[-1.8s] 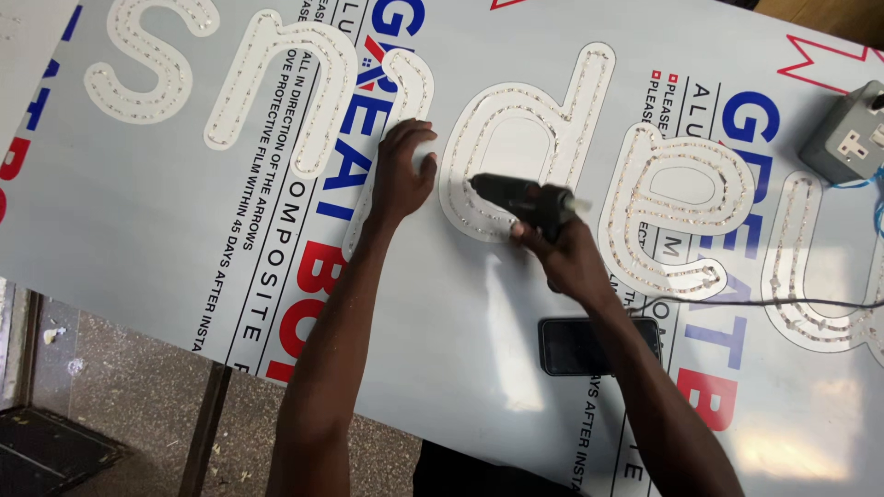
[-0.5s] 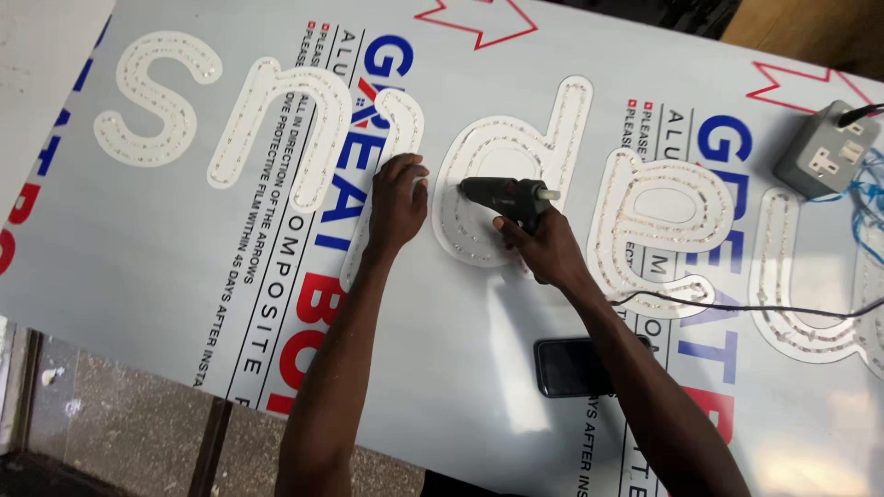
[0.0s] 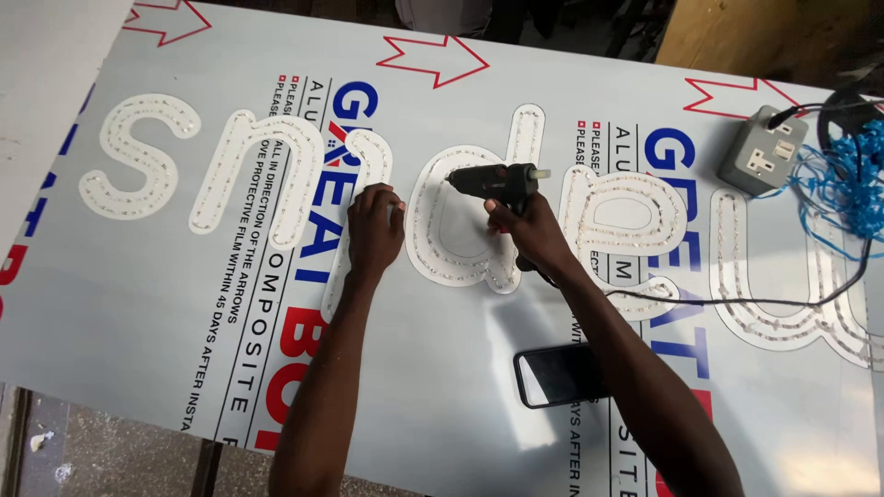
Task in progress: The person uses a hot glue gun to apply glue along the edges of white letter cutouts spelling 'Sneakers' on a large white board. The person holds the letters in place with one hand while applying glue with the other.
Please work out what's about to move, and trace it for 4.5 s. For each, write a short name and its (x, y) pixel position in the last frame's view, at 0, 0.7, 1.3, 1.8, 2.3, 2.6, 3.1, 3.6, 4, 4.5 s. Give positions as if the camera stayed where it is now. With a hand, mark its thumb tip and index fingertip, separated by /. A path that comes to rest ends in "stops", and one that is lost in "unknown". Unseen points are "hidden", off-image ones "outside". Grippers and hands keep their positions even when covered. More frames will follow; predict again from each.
black hot glue gun: (497, 184) (489, 183) (499, 178) (492, 161) (483, 160) (495, 159) (532, 173) (539, 173) (532, 181) (540, 180)
left hand: (401, 204)/(399, 206) (405, 177)/(401, 186) (403, 180)/(400, 182) (414, 186)/(426, 171) (426, 186)/(431, 172) (425, 187)/(431, 173) (422, 174)/(435, 168) (424, 164)/(437, 157) (420, 169)/(441, 165) (434, 166)/(433, 162)
right hand: (482, 203)/(487, 206) (477, 202)/(487, 223) (487, 196)/(496, 224) (478, 175)/(482, 186) (472, 179)/(482, 196) (484, 180)/(490, 191) (518, 189)/(520, 201) (522, 186)/(520, 201) (518, 197)/(518, 205) (523, 193)/(520, 207)

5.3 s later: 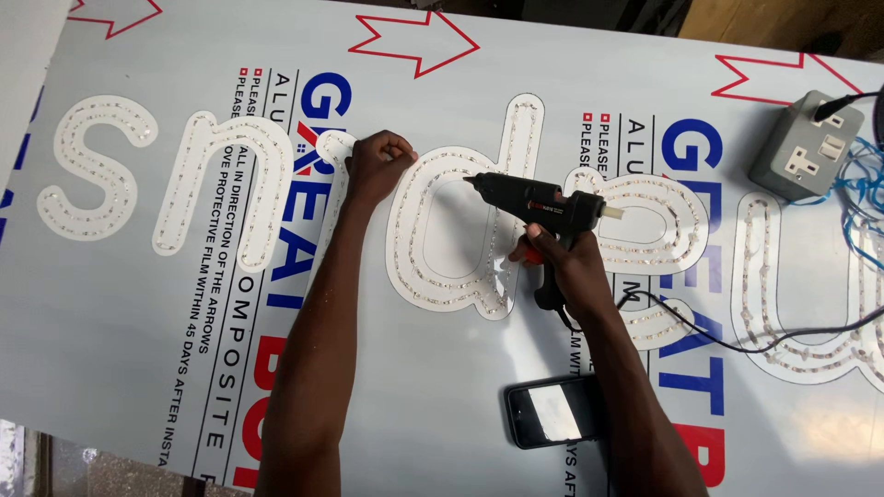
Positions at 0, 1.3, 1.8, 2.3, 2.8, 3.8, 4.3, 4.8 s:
black hot glue gun: (540, 207) (576, 198) (524, 174) (518, 175) (522, 177) (516, 192) (553, 190) (633, 253)
left hand: (414, 161)/(414, 154) (381, 147)/(390, 145) (372, 140)/(384, 140) (377, 144)/(386, 142) (381, 151)/(387, 142) (379, 147)/(385, 135) stops
right hand: (522, 224)/(522, 228) (558, 216)/(555, 215) (510, 194)/(515, 197) (501, 193)/(504, 190) (513, 202)/(514, 194) (505, 212)/(504, 224) (530, 210)/(531, 219) (590, 275)/(609, 270)

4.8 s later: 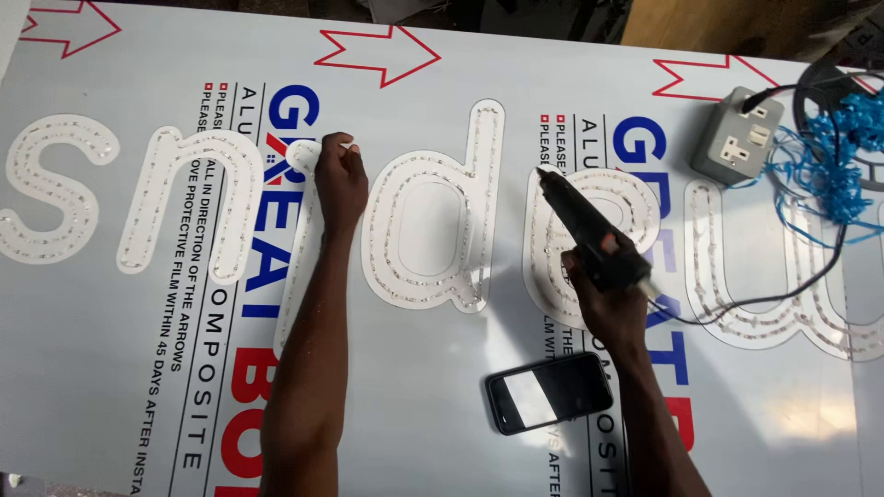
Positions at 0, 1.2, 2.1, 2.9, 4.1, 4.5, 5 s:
black hot glue gun: (595, 235) (604, 323) (598, 337) (599, 338) (781, 294) (769, 286) (735, 289)
gray power socket box: (739, 138) (739, 138) (739, 138) (739, 138) (750, 133) (732, 133) (557, 116)
left hand: (351, 149)/(352, 141) (337, 177)/(340, 168) (358, 259)/(360, 250) (362, 266)/(364, 254) (782, 195)/(742, 131) (725, 182)/(728, 108) (542, 171)/(547, 94)
right hand: (558, 258)/(576, 253) (601, 335)/(620, 317) (603, 343)/(617, 331) (597, 351)/(620, 335) (729, 305)/(749, 294) (731, 301)/(732, 294) (699, 307)/(695, 291)

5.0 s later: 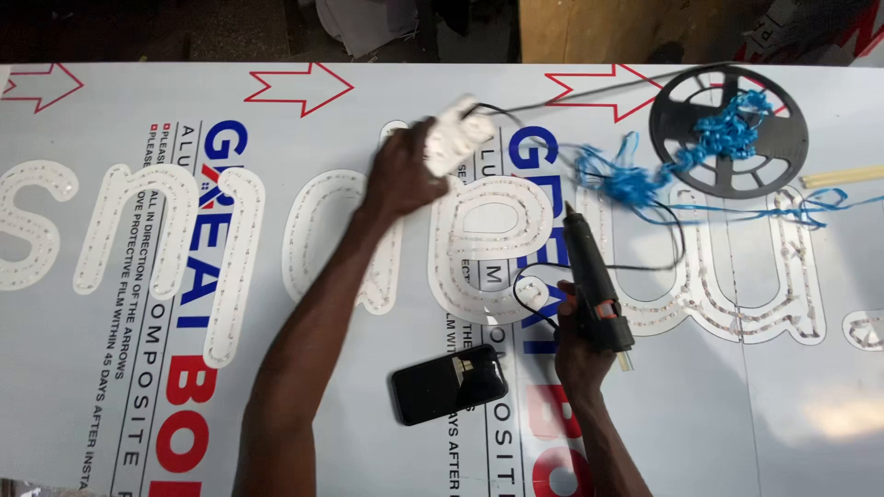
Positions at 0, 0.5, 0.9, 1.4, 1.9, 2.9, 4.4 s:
black hot glue gun: (595, 283) (496, 284) (482, 279) (483, 307) (389, 316) (257, 338) (251, 345)
gray power socket box: (457, 134) (351, 122) (345, 126) stops
black smartphone: (446, 385) (446, 385) (446, 385) (457, 382) (322, 375) (280, 388) (280, 388)
left hand: (440, 184)/(431, 116) (339, 163)/(317, 107) (346, 191)/(325, 155) (483, 418)/(473, 366) (348, 396)/(333, 345) (238, 356)/(223, 331) (193, 262)/(188, 268)
right hand: (566, 301)/(562, 287) (478, 312)/(483, 291) (456, 304)/(467, 289) (462, 334)/(469, 321) (378, 353)/(388, 333) (248, 371)/(258, 349) (237, 371)/(257, 354)

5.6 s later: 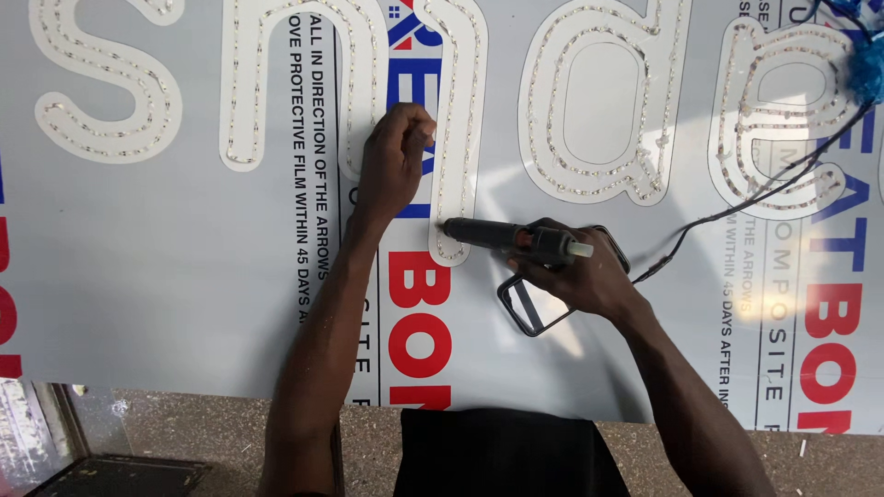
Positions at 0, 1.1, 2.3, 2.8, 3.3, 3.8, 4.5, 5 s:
black hot glue gun: (514, 240) (530, 245) (539, 249) (534, 245) (538, 226) (534, 205) (537, 189) (537, 178)
left hand: (426, 119)/(432, 124) (425, 122)/(433, 126) (403, 114)/(423, 108) (397, 117)/(422, 96) (412, 123)/(427, 104) (440, 113)/(448, 113) (449, 136)/(452, 133) (439, 76)/(445, 74)
right hand: (513, 266)/(525, 244) (529, 278)/(536, 232) (535, 276)/(551, 262) (537, 281)/(546, 264) (529, 267)/(545, 260) (525, 239)/(531, 211) (526, 221)/(536, 194) (527, 215)/(530, 188)

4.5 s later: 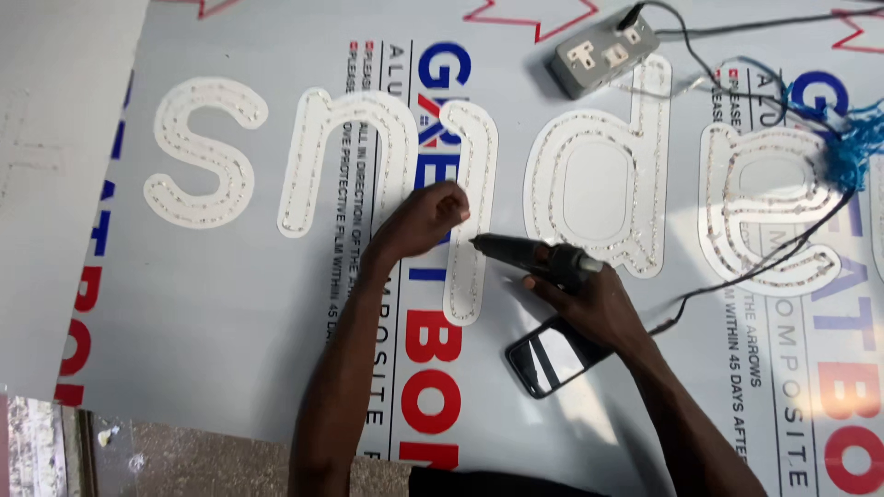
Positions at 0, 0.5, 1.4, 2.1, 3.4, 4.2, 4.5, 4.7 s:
black hot glue gun: (539, 258) (538, 249) (524, 237) (529, 238) (548, 230) (553, 224) (547, 228) (546, 226)
left hand: (464, 213)/(467, 210) (458, 166)/(463, 164) (395, 132)/(366, 119) stops
right hand: (529, 285)/(539, 262) (529, 280)/(534, 257) (517, 256)/(525, 239) (519, 260)/(532, 248) (539, 255)/(552, 225) (539, 250)/(552, 238) (533, 253)/(553, 253) (535, 254)/(551, 252)

